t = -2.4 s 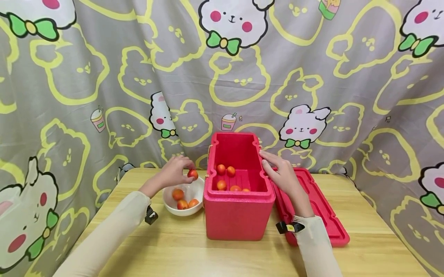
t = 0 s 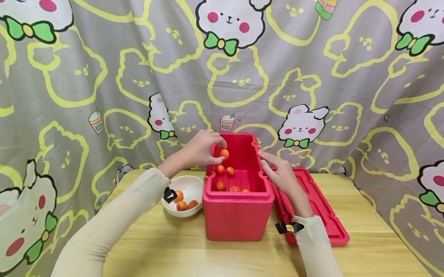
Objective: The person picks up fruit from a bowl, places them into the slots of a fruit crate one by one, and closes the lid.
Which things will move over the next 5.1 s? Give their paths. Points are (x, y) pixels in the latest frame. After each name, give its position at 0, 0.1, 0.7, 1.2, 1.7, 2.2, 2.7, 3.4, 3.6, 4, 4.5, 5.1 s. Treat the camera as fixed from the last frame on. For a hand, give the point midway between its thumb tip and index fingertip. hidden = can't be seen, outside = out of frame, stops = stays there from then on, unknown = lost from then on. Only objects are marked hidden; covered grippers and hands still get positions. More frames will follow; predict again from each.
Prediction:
small red-orange fruit: (223, 154) (224, 156) (224, 158) (222, 177) stops
small orange fruit: (193, 204) (193, 204) (193, 204) (193, 204) (193, 204) (193, 204) (193, 204) (196, 200) (196, 198) (196, 196) stops
left hand: (224, 154) (225, 156) (225, 159) (221, 156) (205, 160) (196, 190) (194, 201) (193, 200) (194, 199) stops

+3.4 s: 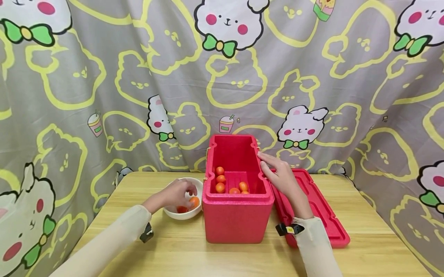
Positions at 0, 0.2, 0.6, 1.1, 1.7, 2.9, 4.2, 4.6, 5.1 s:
small orange fruit: (195, 202) (195, 200) (196, 197) (196, 197) (196, 197) (195, 197) (193, 193) (193, 189) (193, 184)
left hand: (193, 202) (193, 201) (195, 200) (195, 199) (195, 199) (195, 200) (194, 195) (193, 190) (193, 185)

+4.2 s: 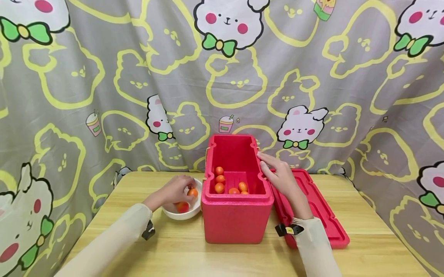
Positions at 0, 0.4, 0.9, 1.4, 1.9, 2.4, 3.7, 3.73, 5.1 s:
small orange fruit: (192, 193) (192, 189) (192, 184) (191, 175) (191, 164) (198, 152) (220, 157) (220, 157) (219, 193)
left hand: (193, 195) (193, 190) (193, 185) (192, 177) (192, 165) (199, 153) (221, 158) (221, 158) (200, 166)

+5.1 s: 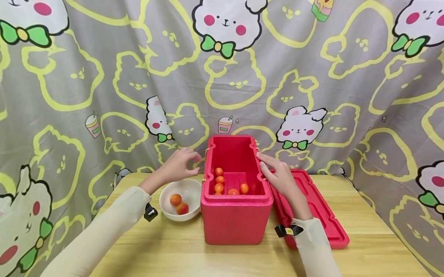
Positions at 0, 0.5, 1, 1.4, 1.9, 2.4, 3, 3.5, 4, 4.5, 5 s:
small red and yellow fruit: (182, 209) (182, 209) (182, 209) (182, 206) (185, 202) (190, 200) (190, 197) (191, 192) (192, 166) (201, 151) (216, 154)
left hand: (200, 167) (192, 193) (186, 204) (186, 203) (185, 204) (189, 202) (192, 200) (193, 194) (195, 168) (204, 152) (218, 155)

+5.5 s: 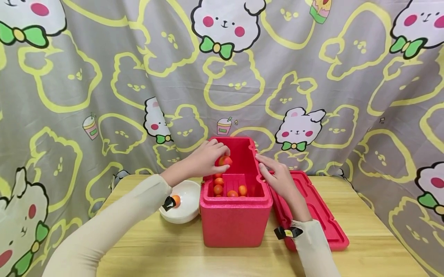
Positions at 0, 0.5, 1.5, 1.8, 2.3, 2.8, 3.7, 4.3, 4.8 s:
small red and yellow fruit: (225, 162) (228, 165) (221, 195) stops
left hand: (228, 163) (230, 168) (209, 156) (198, 168) (184, 192) (179, 199) (177, 203) stops

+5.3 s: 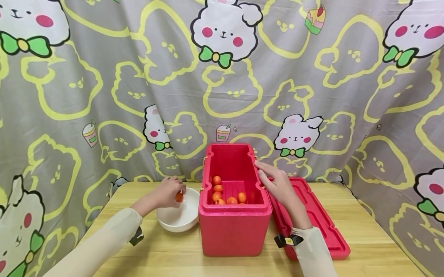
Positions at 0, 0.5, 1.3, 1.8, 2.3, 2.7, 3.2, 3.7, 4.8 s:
small orange fruit: (179, 197) (180, 180) (192, 159) (210, 157) (226, 162) (230, 165) (233, 167) (228, 188) (228, 188)
left hand: (180, 201) (183, 184) (195, 161) (213, 159) (228, 165) (233, 169) (236, 171) (235, 169) (228, 161)

